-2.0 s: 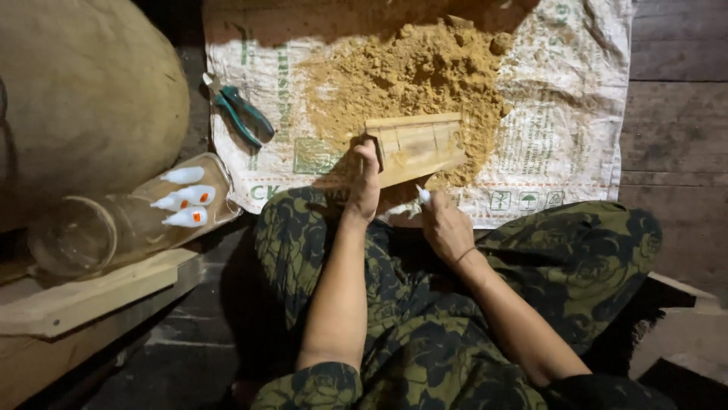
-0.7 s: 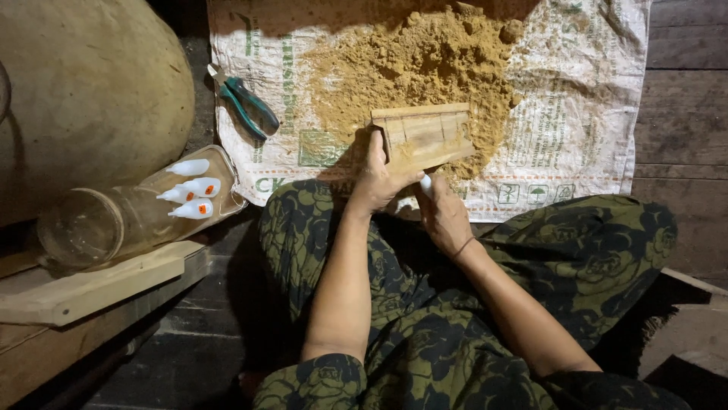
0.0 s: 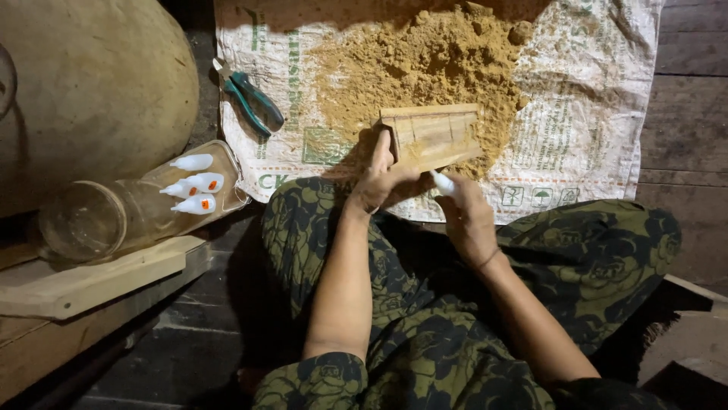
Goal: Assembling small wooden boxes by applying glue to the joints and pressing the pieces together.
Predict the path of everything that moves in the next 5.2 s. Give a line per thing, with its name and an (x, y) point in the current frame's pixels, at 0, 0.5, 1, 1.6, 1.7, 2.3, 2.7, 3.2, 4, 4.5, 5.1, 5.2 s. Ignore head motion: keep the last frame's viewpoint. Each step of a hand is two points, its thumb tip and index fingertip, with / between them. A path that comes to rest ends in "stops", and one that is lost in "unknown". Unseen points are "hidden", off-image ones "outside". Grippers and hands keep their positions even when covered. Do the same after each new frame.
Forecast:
small white glue bottle: (444, 183) (435, 188) (409, 161) (467, 179) (460, 185) (418, 196) (414, 197) (412, 198) (420, 196) (430, 194) (443, 190) (447, 190)
left hand: (418, 171)/(381, 127) (388, 142)/(389, 124) (359, 149)/(402, 128) (373, 142)/(394, 128) (360, 139)/(392, 123) (367, 134)/(394, 117) (363, 126)/(393, 108) (361, 131)/(402, 117) (364, 133)/(391, 112) (374, 137)/(393, 121) (372, 141)/(390, 131) (368, 140)/(391, 124)
right hand: (436, 198)/(446, 179) (432, 192)/(440, 181) (402, 168)/(411, 158) (457, 188)/(472, 167) (445, 192)/(462, 176) (416, 198)/(420, 187) (414, 197)/(417, 189) (414, 196)/(414, 191) (418, 193)/(423, 189) (429, 191)/(433, 186) (443, 189)/(445, 183) (445, 190)/(449, 182)

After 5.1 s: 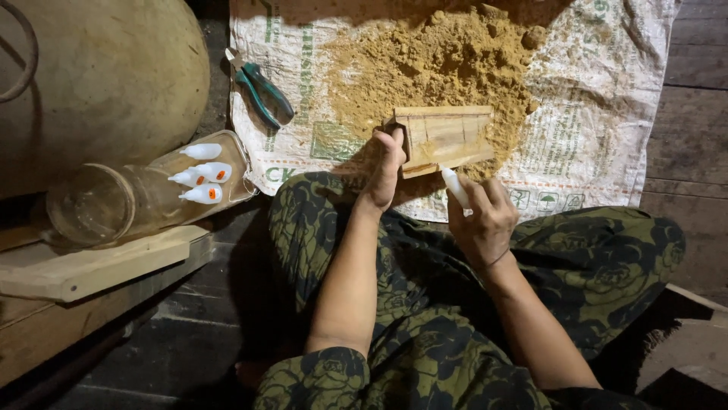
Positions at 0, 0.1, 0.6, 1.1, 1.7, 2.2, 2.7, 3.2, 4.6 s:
small wooden box: (442, 140) (443, 140) (443, 139) (443, 139) (443, 139) (441, 139) (440, 139) (391, 98) (467, 146)
small white glue bottle: (456, 188) (459, 187) (469, 184) (479, 182) (490, 180) (498, 177) (524, 165) (533, 159) (541, 147)
left hand: (384, 137)/(401, 127) (381, 135)/(403, 121) (378, 134)/(401, 119) (379, 133)/(398, 124) (379, 135)/(399, 126) (375, 146)/(403, 128) (402, 145)/(398, 127) (381, 142)/(379, 128) (376, 178)/(394, 149)
right hand: (455, 187)/(459, 180) (457, 188)/(463, 180) (468, 185)/(472, 177) (477, 182)/(483, 175) (490, 180)/(496, 172) (497, 175)/(504, 171) (514, 169)/(532, 167) (522, 161)/(537, 159) (491, 173)/(506, 187)

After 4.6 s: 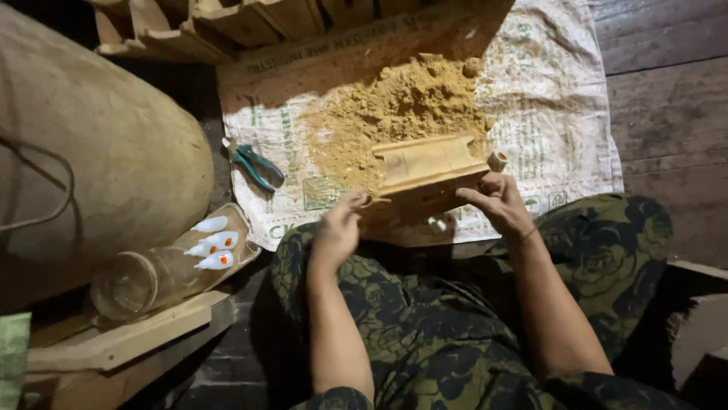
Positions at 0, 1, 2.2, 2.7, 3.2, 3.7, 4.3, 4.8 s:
small wooden box: (430, 174) (351, 178) (383, 181) (394, 180) (398, 188) stops
left hand: (354, 218)/(363, 191) (364, 209)/(375, 191) (386, 188)/(342, 143) (401, 220)/(353, 147) (406, 232)/(356, 149) (410, 233)/(369, 151) (410, 228)/(365, 147) (410, 230)/(363, 150)
right hand: (458, 193)/(475, 203) (447, 171)/(453, 161) (408, 155)/(408, 154) (421, 155)/(424, 147) (434, 165)/(432, 151) (432, 167)/(431, 153) (432, 161)/(435, 154) (431, 147)/(433, 143)

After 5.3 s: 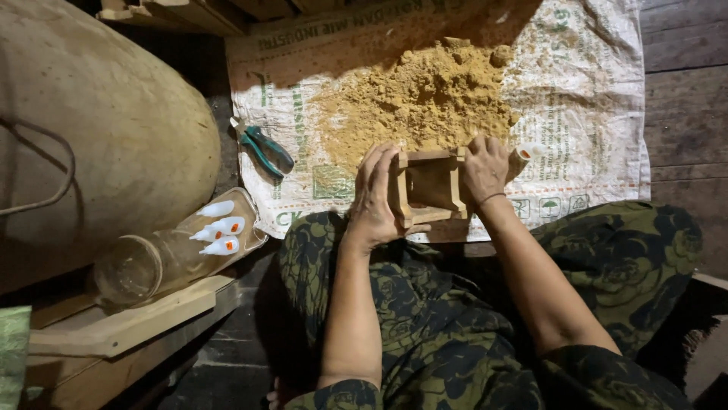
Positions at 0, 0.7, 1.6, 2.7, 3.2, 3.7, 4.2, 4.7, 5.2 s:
small wooden box: (430, 188) (432, 192) (426, 198) (429, 198) (427, 195) (417, 178) (401, 165) stops
left hand: (436, 230)/(397, 147) (430, 220)/(399, 157) (432, 215)/(413, 157) (426, 218)/(411, 159) (427, 219)/(407, 158) (429, 208)/(385, 144) (415, 200)/(356, 132) (417, 205)/(358, 133) (420, 206)/(363, 135)
right hand: (472, 161)/(469, 155) (469, 164)/(471, 153) (432, 171)/(420, 167) (432, 176)/(421, 172) (434, 182)/(413, 173) (476, 156)/(471, 152) (479, 178)/(479, 178) (449, 182)/(450, 178) (449, 180)/(444, 180)

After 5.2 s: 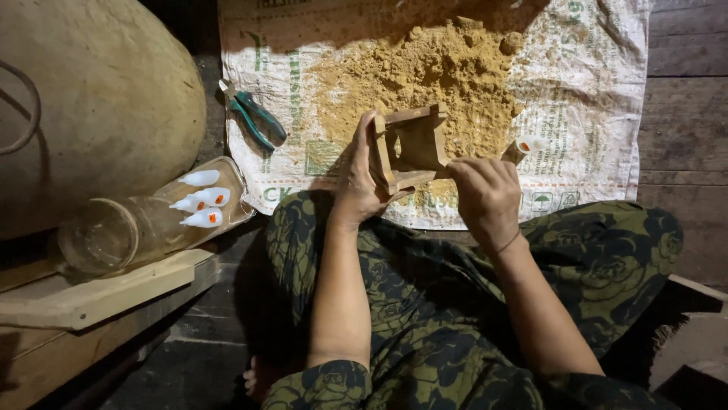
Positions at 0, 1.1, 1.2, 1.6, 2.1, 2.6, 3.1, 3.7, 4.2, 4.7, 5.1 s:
right hand: (453, 167)/(448, 167) (469, 192)/(449, 181) (465, 199)/(443, 193) (472, 186)/(449, 169) (471, 175)/(473, 164) (466, 170)/(461, 168) (465, 180)/(456, 181) (440, 180)/(441, 184) (397, 191)/(406, 187) (402, 176)/(406, 169) (432, 156)/(433, 154)

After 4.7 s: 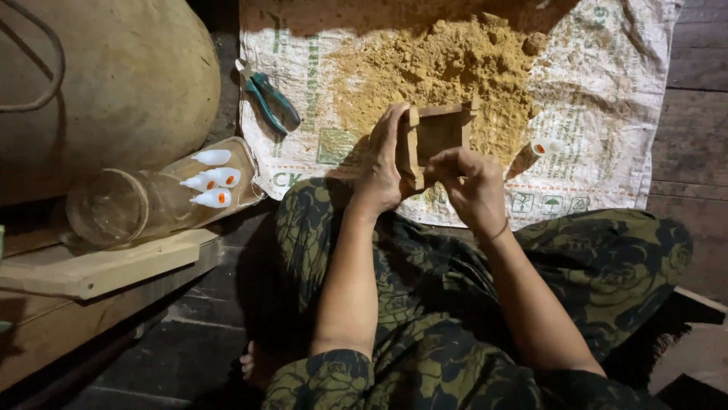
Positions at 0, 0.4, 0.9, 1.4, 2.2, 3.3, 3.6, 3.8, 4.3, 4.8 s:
small white glue bottle: (536, 149) (536, 149) (536, 149) (536, 149) (536, 149) (536, 149) (536, 149) (550, 147) (517, 192) (511, 195)
left hand: (440, 175)/(400, 103) (437, 178)/(402, 106) (435, 186)/(396, 102) (440, 175)/(398, 101) (435, 175)/(405, 105) (425, 172)/(402, 104) stops
right hand: (423, 169)/(428, 162) (454, 150)/(455, 148) (477, 187)/(475, 180) (471, 166)/(474, 170) (425, 177)/(428, 170) (532, 157)/(554, 158) (522, 158)/(575, 150) (534, 140)/(546, 134) (503, 198)/(520, 182) (503, 195)/(511, 184)

